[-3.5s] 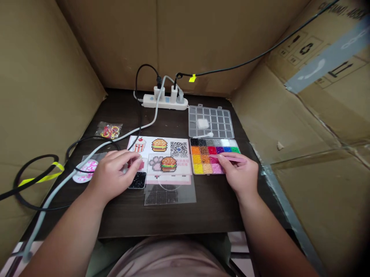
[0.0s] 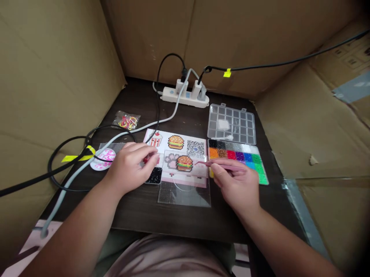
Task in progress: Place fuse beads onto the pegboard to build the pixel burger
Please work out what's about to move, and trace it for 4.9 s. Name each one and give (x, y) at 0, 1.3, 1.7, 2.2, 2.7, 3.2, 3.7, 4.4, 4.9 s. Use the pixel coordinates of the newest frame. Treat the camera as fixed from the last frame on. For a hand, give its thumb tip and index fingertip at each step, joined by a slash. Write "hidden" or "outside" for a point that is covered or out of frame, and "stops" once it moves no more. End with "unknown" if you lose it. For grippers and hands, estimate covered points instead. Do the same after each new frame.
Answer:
pink tweezers: (221, 165) (206, 172) (206, 171) (208, 171) (255, 161) (245, 163) (243, 163) (216, 167) (207, 169)
right hand: (215, 163)/(214, 162) (195, 169)/(193, 169) (195, 169)/(193, 170) (197, 170)/(194, 169) (243, 157)/(243, 157) (233, 159)/(232, 161) (231, 159)/(231, 160) (206, 165)/(205, 166) (197, 169)/(195, 170)

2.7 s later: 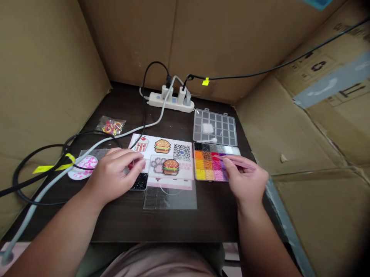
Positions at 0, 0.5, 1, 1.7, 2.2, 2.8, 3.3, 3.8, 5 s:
pink tweezers: (234, 161) (227, 163) (225, 163) (200, 169) (192, 171) (191, 171) (191, 172) (192, 171) (198, 171)
right hand: (224, 158)/(224, 157) (216, 160)/(215, 162) (214, 160)/(214, 161) (191, 167)/(189, 168) (182, 171)/(180, 172) (182, 171)/(180, 172) (181, 171)/(180, 172) (182, 171)/(180, 171) (188, 169)/(186, 170)

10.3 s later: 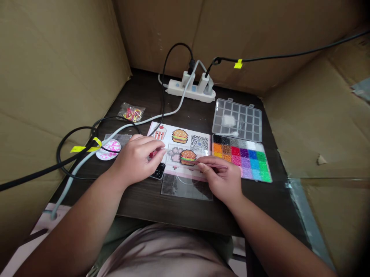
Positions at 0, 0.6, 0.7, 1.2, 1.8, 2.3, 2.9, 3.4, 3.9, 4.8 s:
pink tweezers: (212, 164) (212, 164) (212, 164) (229, 160) (253, 160) (250, 160) (250, 159) (249, 159) (249, 160) (222, 160)
right hand: (200, 163)/(197, 163) (200, 162)/(197, 162) (199, 162)/(197, 163) (218, 158)/(217, 157) (241, 155)/(239, 157) (240, 157)/(237, 159) (240, 156)/(238, 157) (239, 156)/(236, 157) (239, 157)/(237, 158) (213, 158)/(210, 159)

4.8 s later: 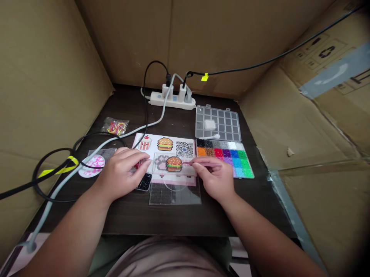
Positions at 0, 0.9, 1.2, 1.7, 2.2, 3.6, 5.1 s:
pink tweezers: (203, 163) (196, 168) (196, 168) (201, 165) (233, 160) (230, 158) (230, 159)
right hand: (195, 163)/(193, 164) (185, 167)/(183, 169) (186, 167)/(183, 170) (193, 165)/(189, 165) (220, 156)/(222, 153) (222, 156)/(220, 158) (221, 157)/(221, 159)

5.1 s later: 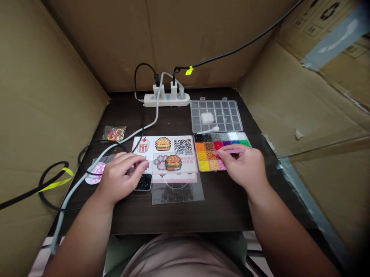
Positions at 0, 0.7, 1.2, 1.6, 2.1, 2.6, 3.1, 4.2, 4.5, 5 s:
pink tweezers: (228, 151) (229, 150) (228, 150) (227, 151) (231, 149) (208, 154) (194, 163) (230, 149) (228, 151) (228, 152)
right hand: (219, 150)/(219, 152) (219, 150)/(219, 152) (219, 150)/(219, 151) (218, 149)/(218, 151) (220, 148)/(220, 149) (198, 154)/(198, 154) (184, 164)/(183, 165) (219, 148)/(220, 149) (216, 151)/(218, 152) (217, 151)/(218, 154)

